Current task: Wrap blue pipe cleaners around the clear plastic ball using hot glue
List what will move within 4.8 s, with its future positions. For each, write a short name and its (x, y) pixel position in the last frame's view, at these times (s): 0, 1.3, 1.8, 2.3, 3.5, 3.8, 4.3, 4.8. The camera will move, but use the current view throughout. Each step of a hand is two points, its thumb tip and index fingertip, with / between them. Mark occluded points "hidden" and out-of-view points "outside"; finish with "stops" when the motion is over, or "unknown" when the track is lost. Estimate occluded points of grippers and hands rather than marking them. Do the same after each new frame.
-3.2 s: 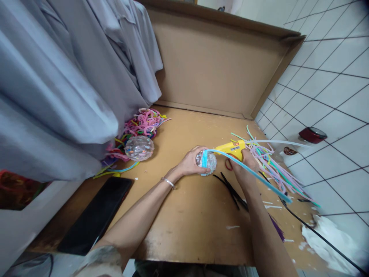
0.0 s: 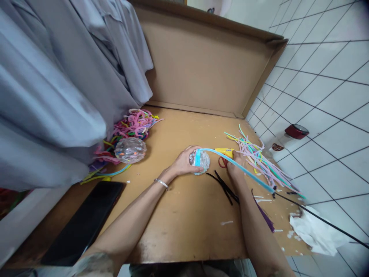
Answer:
blue pipe cleaners: (234, 162) (217, 184) stops
right hand: (231, 156)/(229, 152) (206, 163)/(202, 160) stops

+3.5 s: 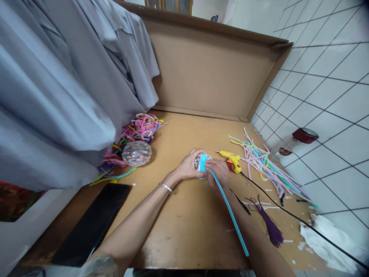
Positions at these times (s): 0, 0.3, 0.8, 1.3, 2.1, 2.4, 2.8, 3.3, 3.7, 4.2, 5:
blue pipe cleaners: (222, 191) (222, 191) (223, 191) (223, 190) (224, 191) (223, 191) (221, 194) (212, 198) (211, 195) (208, 193) (209, 187)
left hand: (204, 174)/(206, 155) (205, 174)/(206, 155) (206, 174)/(206, 151) (206, 173)/(205, 152) (207, 173)/(208, 158) (207, 173)/(208, 159) (208, 182)/(208, 160) (208, 181)/(209, 162) (207, 179)/(208, 161) (207, 180)/(209, 163) (208, 173)/(208, 158)
right hand: (209, 168)/(203, 166) (209, 168)/(204, 166) (210, 167)/(204, 165) (209, 167)/(204, 166) (210, 167)/(205, 165) (209, 167)/(205, 166) (208, 168)/(204, 166) (214, 164)/(208, 157) (211, 163)/(205, 159) (212, 162)/(206, 160) (213, 153)/(206, 154)

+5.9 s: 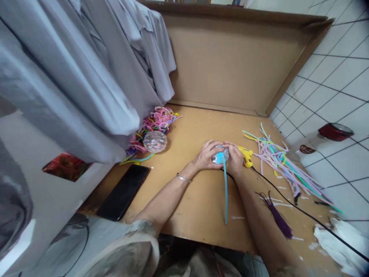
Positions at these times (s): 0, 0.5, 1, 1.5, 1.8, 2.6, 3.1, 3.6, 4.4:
right hand: (230, 147)/(222, 148) (228, 148)/(220, 150) (227, 146)/(219, 147) (227, 147)/(218, 149) (227, 147)/(218, 149) (225, 148)/(216, 148) (224, 148)/(216, 145) (223, 148)/(217, 146) (221, 149)/(215, 145)

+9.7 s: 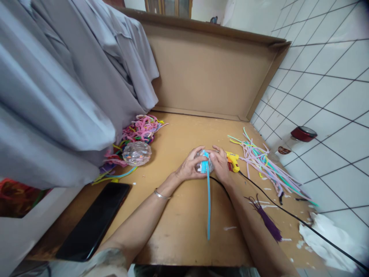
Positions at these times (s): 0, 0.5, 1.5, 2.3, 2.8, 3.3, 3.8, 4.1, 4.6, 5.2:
blue pipe cleaners: (209, 183) (208, 182) (208, 182) (208, 182) (209, 181) (207, 181) (212, 178) (222, 173) (216, 174) (211, 166)
left hand: (207, 176)/(207, 161) (207, 176)/(208, 159) (207, 173)/(205, 158) (206, 171)/(205, 154) (205, 168)/(205, 153) (205, 168)/(205, 153) (208, 168)/(205, 151) (209, 172)/(207, 152) (208, 171)/(207, 151) (205, 168)/(204, 150)
right hand: (211, 154)/(205, 152) (211, 156)/(205, 157) (215, 153)/(206, 152) (210, 155)/(204, 152) (208, 156)/(205, 152) (207, 157)/(205, 154) (207, 159)/(204, 153) stops

